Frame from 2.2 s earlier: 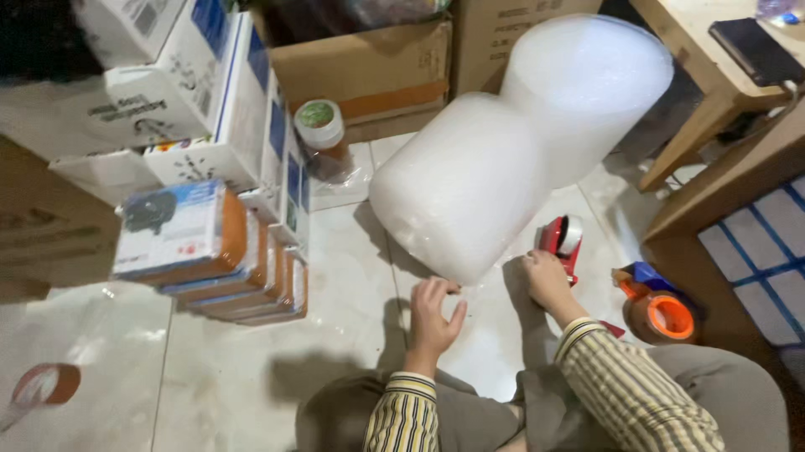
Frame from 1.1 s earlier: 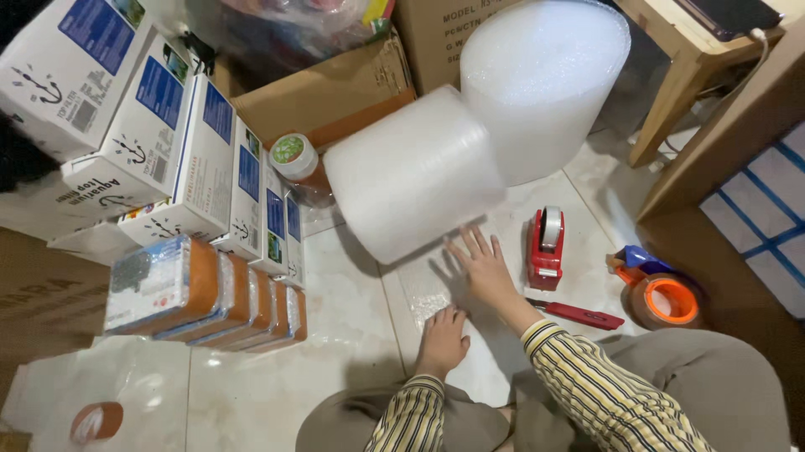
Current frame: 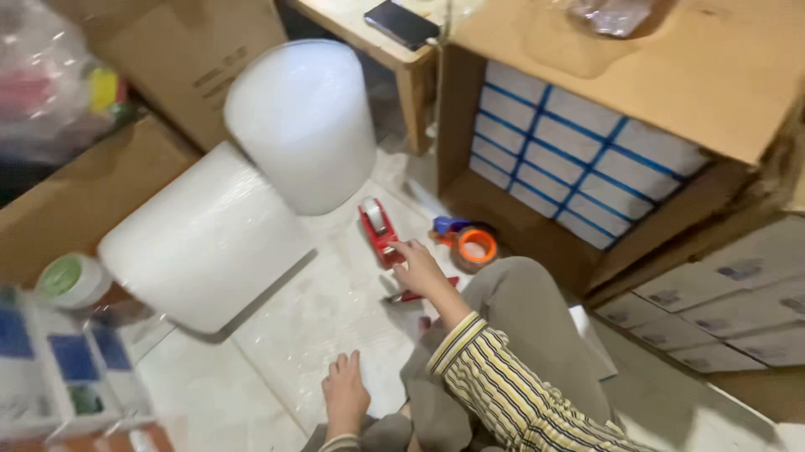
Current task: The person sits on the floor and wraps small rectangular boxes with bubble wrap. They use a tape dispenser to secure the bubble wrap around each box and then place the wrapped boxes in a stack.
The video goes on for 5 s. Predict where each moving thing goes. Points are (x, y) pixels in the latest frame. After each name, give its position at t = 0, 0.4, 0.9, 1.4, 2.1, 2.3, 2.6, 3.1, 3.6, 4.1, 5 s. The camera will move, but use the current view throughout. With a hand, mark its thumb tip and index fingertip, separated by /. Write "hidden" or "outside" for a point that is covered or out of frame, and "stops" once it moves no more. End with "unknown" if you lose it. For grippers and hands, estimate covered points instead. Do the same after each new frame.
small blue and white water pump box: hidden hidden hidden hidden (585, 101) (577, 116) (559, 151) (484, 297) outside (238, 372) (226, 359)
bubble wrap sheet: (321, 333) (329, 333) (323, 330) (326, 330) (328, 330) (327, 335) (331, 337) (333, 328) (341, 350) (334, 362) (337, 358)
left hand: (352, 382)/(356, 355) (371, 387)/(362, 361) (370, 388)/(361, 362) (372, 385)/(362, 359) (372, 384)/(364, 357) (373, 385)/(364, 359) (372, 387)/(365, 361) (376, 385)/(368, 358) (382, 399)/(376, 373) (380, 389)/(379, 375) (381, 384)/(383, 386)
right hand: (398, 266)/(387, 243) (564, 109)/(583, 92) (581, 102)/(594, 79) (590, 117)/(602, 99) (545, 92)/(613, 62) (600, 120)/(541, 80) (600, 109)/(570, 115) (473, 241)/(461, 177) (342, 337)/(300, 323) (329, 346)/(318, 332) (334, 351)/(291, 330)

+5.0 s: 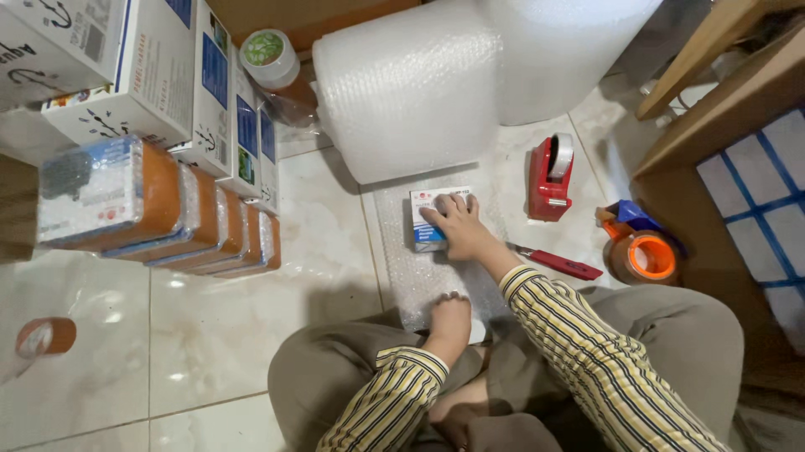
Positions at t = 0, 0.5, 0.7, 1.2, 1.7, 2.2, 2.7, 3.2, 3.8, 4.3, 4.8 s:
bubble wrap roll: (406, 90) (406, 90) (406, 90) (406, 90) (406, 90) (406, 90) (406, 90) (406, 90) (406, 90) (419, 133) (396, 95)
small blue and white water pump box: (441, 217) (443, 221) (445, 219) (449, 214) (451, 215) (454, 222) (452, 254) (452, 254) (452, 254) (452, 254) (441, 250)
bubble wrap sheet: (435, 260) (435, 265) (434, 265) (436, 264) (437, 262) (442, 262) (448, 263) (447, 274) (454, 262) (461, 277) (457, 300)
left hand: (461, 307)/(460, 309) (460, 318)/(461, 321) (460, 319)/(460, 322) (459, 319)/(460, 323) (459, 318)/(460, 323) (454, 314)/(457, 319) (460, 305)/(456, 308) (458, 311)/(458, 315) (439, 245)/(435, 246) (454, 288)/(450, 289) (483, 387)/(479, 361)
right hand: (447, 255)/(422, 212) (442, 261)/(418, 213) (440, 259)/(419, 211) (442, 254)/(420, 206) (441, 254)/(419, 208) (483, 248)/(469, 201) (550, 243)/(560, 227) (508, 295)/(493, 289) (509, 232)/(503, 228) (449, 207)/(436, 197) (455, 300)/(420, 235)

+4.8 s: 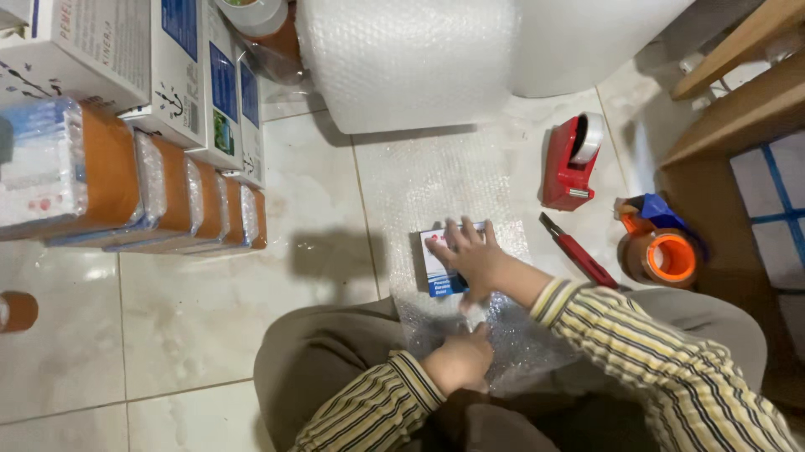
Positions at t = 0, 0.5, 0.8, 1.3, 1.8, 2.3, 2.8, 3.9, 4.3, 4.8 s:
bubble wrap sheet: (460, 295) (455, 288) (455, 289) (459, 272) (454, 239) (459, 240) (460, 239) (455, 242) (469, 249) (474, 251)
red utility knife: (579, 252) (579, 252) (579, 252) (579, 252) (579, 252) (579, 252) (575, 241) (453, 178) (590, 165) (564, 221)
left hand: (485, 391)/(481, 360) (480, 376)/(478, 369) (478, 382)/(479, 372) (470, 308)/(468, 310) (437, 203)/(439, 204) (437, 208)/(440, 211) (436, 209)/(437, 207) (435, 210)/(393, 171) (436, 216)/(400, 174) (460, 221)/(452, 212)
right hand: (459, 298)/(425, 226) (467, 265)/(429, 223) (469, 268)/(429, 228) (479, 318)/(476, 287) (469, 200)/(469, 197) (484, 195)/(476, 193) (576, 245)/(584, 232) (455, 180)/(425, 180) (568, 196)/(564, 170) (557, 215)/(552, 202)

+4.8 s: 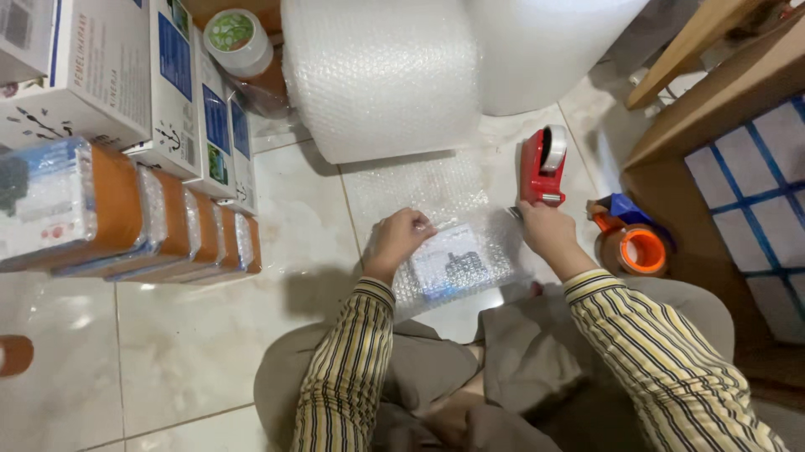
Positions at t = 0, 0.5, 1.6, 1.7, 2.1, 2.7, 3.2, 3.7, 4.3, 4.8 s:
small blue and white water pump box: (449, 262) (440, 265) (440, 262) (443, 264) (443, 255) (443, 255) (439, 264) (444, 253) (444, 291) (443, 291)
bubble wrap sheet: (453, 261) (459, 311) (452, 312) (453, 310) (446, 265) (442, 263) (453, 264) (447, 253) (437, 285) (436, 280)
red utility knife: (536, 229) (543, 248) stops
left hand: (437, 234)/(430, 227) (502, 398)/(500, 397) (501, 411)/(497, 407) (499, 407)/(497, 404) (456, 271)/(445, 279) (427, 233)/(427, 236) (422, 238)/(430, 218) (438, 227)/(431, 231) (442, 277)/(441, 276) (437, 285)/(442, 277)
right hand: (529, 223)/(523, 212) (456, 309)/(424, 250) (447, 299)/(417, 246) (450, 303)/(419, 246) (480, 270)/(471, 264) (441, 228)/(439, 226) (416, 256)/(420, 238) (435, 261)/(433, 255) (454, 281)/(446, 274) (514, 254)/(505, 244)

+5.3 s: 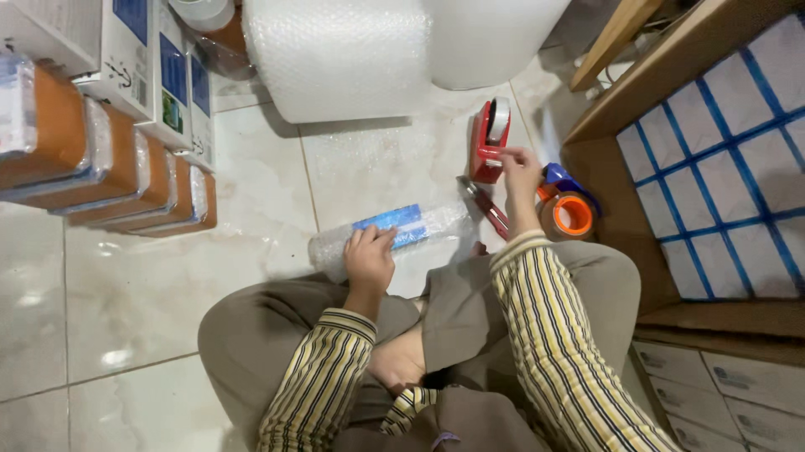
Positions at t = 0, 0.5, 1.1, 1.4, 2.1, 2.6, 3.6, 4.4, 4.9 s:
left hand: (391, 241)/(395, 236) (385, 245)/(397, 236) (386, 246)/(395, 238) (390, 242)/(376, 236) (296, 247)/(295, 247) (380, 228)/(364, 212) (392, 227)/(392, 218) (403, 248)/(406, 233) (403, 247)/(410, 241)
right hand: (491, 162)/(490, 154) (495, 159)/(500, 160) (413, 199)/(413, 201) (391, 226)/(402, 232) (362, 266)/(355, 199) (407, 214)/(401, 181) (407, 225)/(402, 198) (484, 155)/(488, 146) (491, 168)/(494, 169)

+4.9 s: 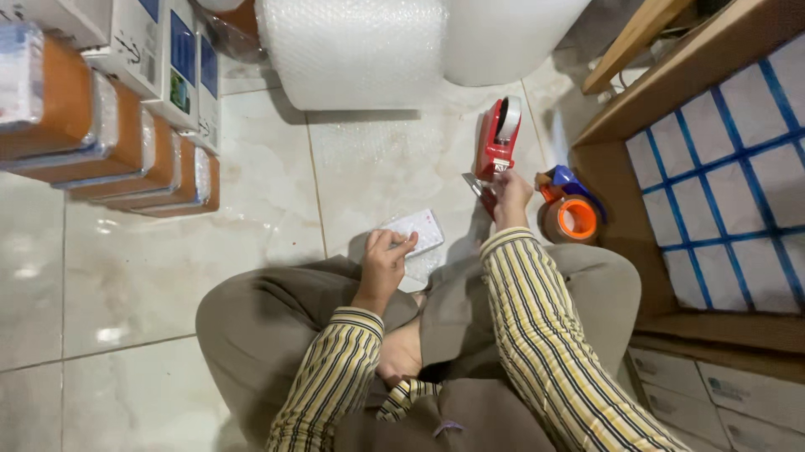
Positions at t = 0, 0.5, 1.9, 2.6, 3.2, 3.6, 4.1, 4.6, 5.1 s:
small blue and white water pump box: (411, 235) (405, 240) (420, 235) (403, 221) (404, 226) (416, 242) (430, 251) (414, 229) (404, 222)
bubble wrap sheet: (411, 240) (405, 245) (419, 228) (404, 217) (405, 224) (417, 237) (434, 247) (414, 228) (406, 221)
left hand: (411, 246)/(419, 240) (407, 244)/(417, 247) (419, 250)/(358, 203) (411, 243)/(363, 217) (405, 248)/(395, 218) (418, 262)/(408, 228) (421, 273)/(400, 231) (418, 254)/(382, 228) (407, 238)/(395, 217)
right hand: (501, 170)/(505, 171) (428, 217)/(427, 220) (443, 241)/(443, 211) (463, 236)/(465, 198) (415, 237)/(426, 218) (442, 219)/(441, 184) (455, 230)/(451, 187) (480, 205)/(496, 179) (423, 234)/(433, 202)

